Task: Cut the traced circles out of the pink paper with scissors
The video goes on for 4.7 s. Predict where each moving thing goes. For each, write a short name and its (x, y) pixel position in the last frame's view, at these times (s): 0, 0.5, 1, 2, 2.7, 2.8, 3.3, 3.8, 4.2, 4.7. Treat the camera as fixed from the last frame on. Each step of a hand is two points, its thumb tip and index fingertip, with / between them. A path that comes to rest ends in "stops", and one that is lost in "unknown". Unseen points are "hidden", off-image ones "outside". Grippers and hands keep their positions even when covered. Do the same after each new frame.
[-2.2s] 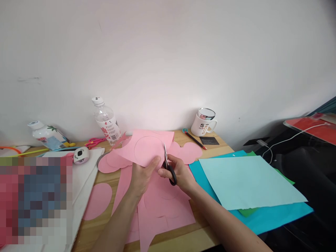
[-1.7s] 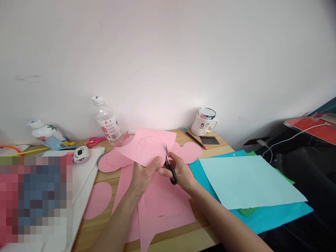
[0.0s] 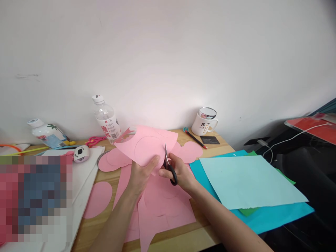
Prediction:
pink paper sheet with traced circles and cutouts: (150, 145) (151, 145) (150, 144) (151, 144) (151, 144) (151, 144) (152, 144) (153, 145) (153, 145) (156, 144)
left hand: (159, 155)/(152, 144) (160, 156)/(152, 144) (160, 157)/(152, 143) (159, 158)/(155, 143) (157, 159)/(155, 143) (157, 159)/(155, 143) (158, 162)/(154, 144) (158, 165)/(155, 145) (156, 165)/(153, 144) (153, 158)/(153, 150)
right hand: (157, 173)/(165, 165) (157, 172)/(166, 165) (157, 171)/(163, 165) (157, 173)/(161, 159) (157, 176)/(164, 165) (157, 175)/(163, 166) (157, 177)/(164, 167) (158, 177)/(168, 170) (158, 177)/(161, 160) (157, 171)/(165, 162)

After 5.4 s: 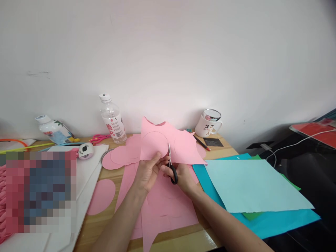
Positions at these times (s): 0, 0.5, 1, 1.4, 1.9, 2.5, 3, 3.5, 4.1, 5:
left hand: (163, 152)/(163, 154) (160, 150)/(157, 150) (162, 151)/(156, 150) (161, 151)/(158, 153) (161, 154)/(159, 155) (162, 154)/(158, 146) (161, 154)/(158, 145) (162, 154)/(159, 146) (161, 154)/(158, 145) (160, 154)/(161, 154)
right hand: (158, 167)/(166, 170) (163, 165)/(161, 173) (166, 163)/(159, 171) (169, 161)/(159, 172) (165, 163)/(158, 170) (163, 167)/(165, 169) (160, 173)/(168, 169) (160, 175)/(167, 169) (161, 171)/(168, 169) (162, 168)/(165, 169)

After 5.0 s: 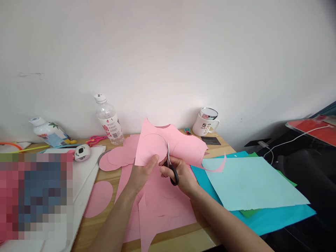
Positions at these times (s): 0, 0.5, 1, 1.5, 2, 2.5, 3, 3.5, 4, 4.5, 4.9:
left hand: (156, 154)/(158, 154) (159, 153)/(150, 143) (161, 155)/(154, 146) (161, 155)/(155, 146) (160, 155)/(155, 147) (159, 153)/(150, 142) (162, 155)/(154, 143) stops
right hand: (158, 168)/(162, 169) (156, 172)/(162, 170) (157, 172)/(164, 169) (157, 172)/(161, 169) (157, 171)/(164, 171) (157, 170)/(164, 173) (157, 173)/(165, 170) (157, 172)/(163, 170) (157, 171)/(165, 172) (158, 170)/(165, 174) (158, 170)/(165, 175)

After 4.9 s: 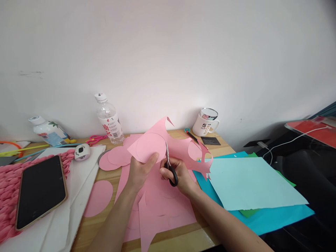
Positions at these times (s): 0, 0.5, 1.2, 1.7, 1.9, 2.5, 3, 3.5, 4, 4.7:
pink paper sheet with traced circles and cutouts: (170, 145) (169, 146) (170, 146) (171, 146) (171, 146) (171, 145) (172, 148) (172, 148) (172, 148) (174, 153)
left hand: (159, 153)/(153, 144) (161, 156)/(158, 160) (163, 158)/(159, 153) (161, 157)/(159, 158) (160, 156)/(158, 162) (160, 154)/(156, 165) stops
right hand: (159, 170)/(166, 175) (157, 171)/(162, 169) (159, 170)/(162, 167) (159, 169)/(164, 169) (159, 168)/(167, 170) (158, 170)/(163, 171) (160, 169)/(162, 165) stops

